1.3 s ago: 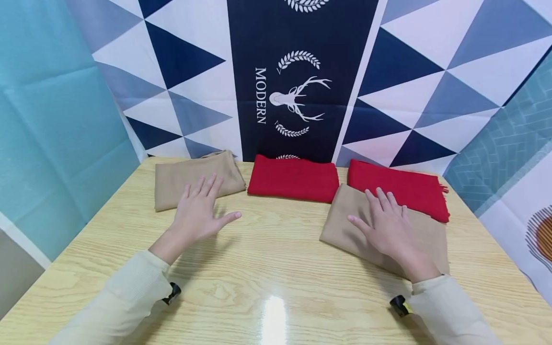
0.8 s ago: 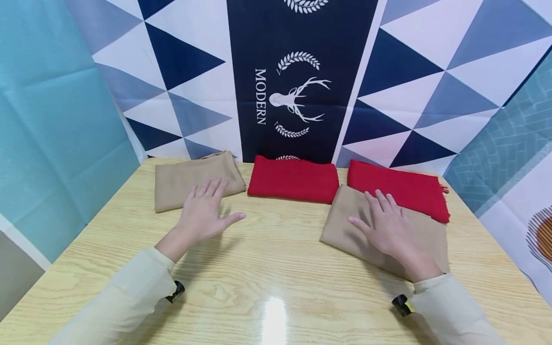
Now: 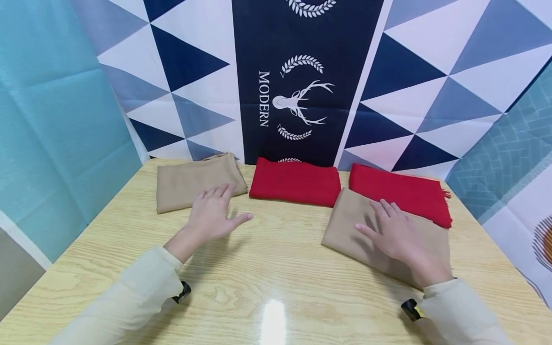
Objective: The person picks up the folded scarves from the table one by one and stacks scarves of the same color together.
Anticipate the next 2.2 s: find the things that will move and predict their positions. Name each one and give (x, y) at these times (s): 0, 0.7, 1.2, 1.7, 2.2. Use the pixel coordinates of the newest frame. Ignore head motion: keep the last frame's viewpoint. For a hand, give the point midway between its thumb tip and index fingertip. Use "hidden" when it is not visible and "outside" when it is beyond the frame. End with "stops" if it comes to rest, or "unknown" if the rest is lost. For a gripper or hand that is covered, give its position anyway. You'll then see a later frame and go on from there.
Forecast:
left hand: (252, 199) (266, 204) (269, 200) (276, 199) (284, 199)
right hand: (371, 215) (377, 219) (380, 224) (388, 227) (397, 225)

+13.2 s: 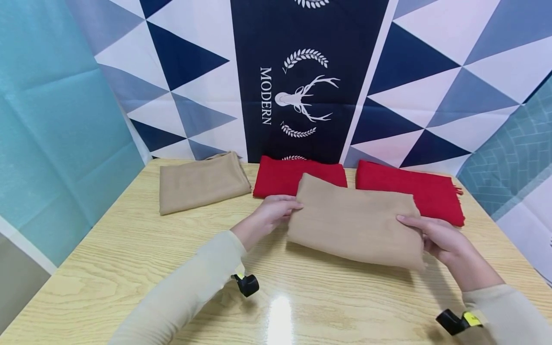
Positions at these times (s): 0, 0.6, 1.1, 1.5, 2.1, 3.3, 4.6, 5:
folded beige scarf: (356, 223) (348, 222) (344, 221) (339, 220) (332, 220) (324, 218) (314, 217) (312, 219)
left hand: (311, 202) (303, 201) (298, 199) (294, 199) (285, 199) (277, 200) (269, 204) (267, 207)
right hand: (409, 217) (400, 213) (398, 211) (393, 211) (386, 210) (378, 208) (366, 206) (362, 208)

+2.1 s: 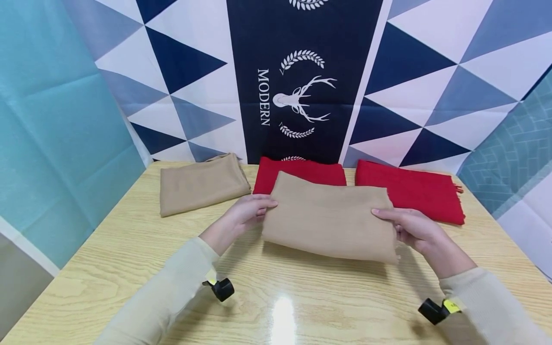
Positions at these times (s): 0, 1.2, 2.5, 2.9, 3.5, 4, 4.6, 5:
folded beige scarf: (330, 219) (323, 217) (313, 217) (310, 218) (306, 219) (301, 219) (296, 218) (292, 218)
left hand: (283, 199) (276, 200) (267, 204) (266, 207) (261, 208) (257, 208) (252, 207) (249, 206)
right hand: (384, 209) (376, 207) (364, 205) (360, 207) (357, 208) (352, 209) (346, 207) (343, 208)

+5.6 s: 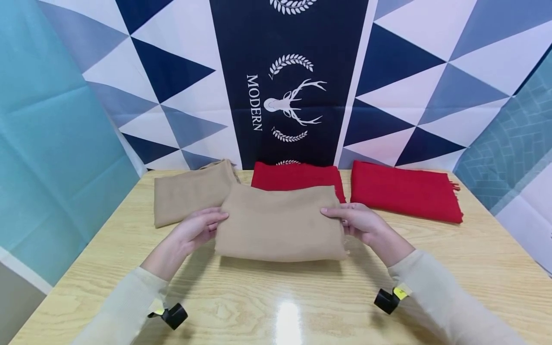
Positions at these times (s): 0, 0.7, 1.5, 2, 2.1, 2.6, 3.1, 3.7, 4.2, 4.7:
folded beige scarf: (281, 223) (273, 225) (266, 227) (262, 231) (260, 231) (256, 234) (252, 237) (245, 242) (240, 245) (235, 247)
left hand: (237, 214) (229, 215) (221, 216) (218, 220) (217, 221) (212, 223) (209, 226) (204, 231) (198, 235) (193, 237)
right hand: (333, 211) (325, 212) (316, 215) (312, 218) (312, 219) (307, 221) (303, 223) (296, 229) (291, 233) (286, 236)

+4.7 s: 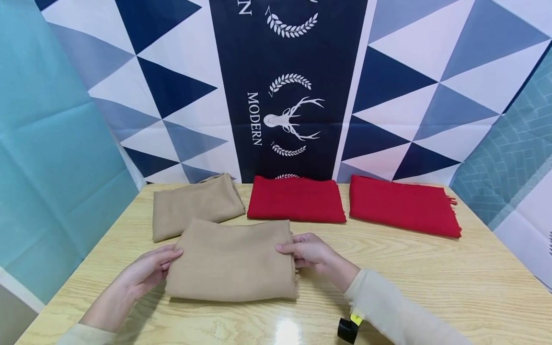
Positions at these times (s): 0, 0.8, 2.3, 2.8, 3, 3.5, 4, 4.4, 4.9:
folded beige scarf: (234, 260) (228, 263) (227, 268) stops
left hand: (192, 250) (186, 253) (184, 260) (185, 264) (185, 266) (180, 258) (173, 244) (168, 234) (165, 226)
right hand: (286, 248) (281, 251) (279, 261) (285, 264) (285, 264) (289, 257) (291, 241) (284, 231) (270, 219)

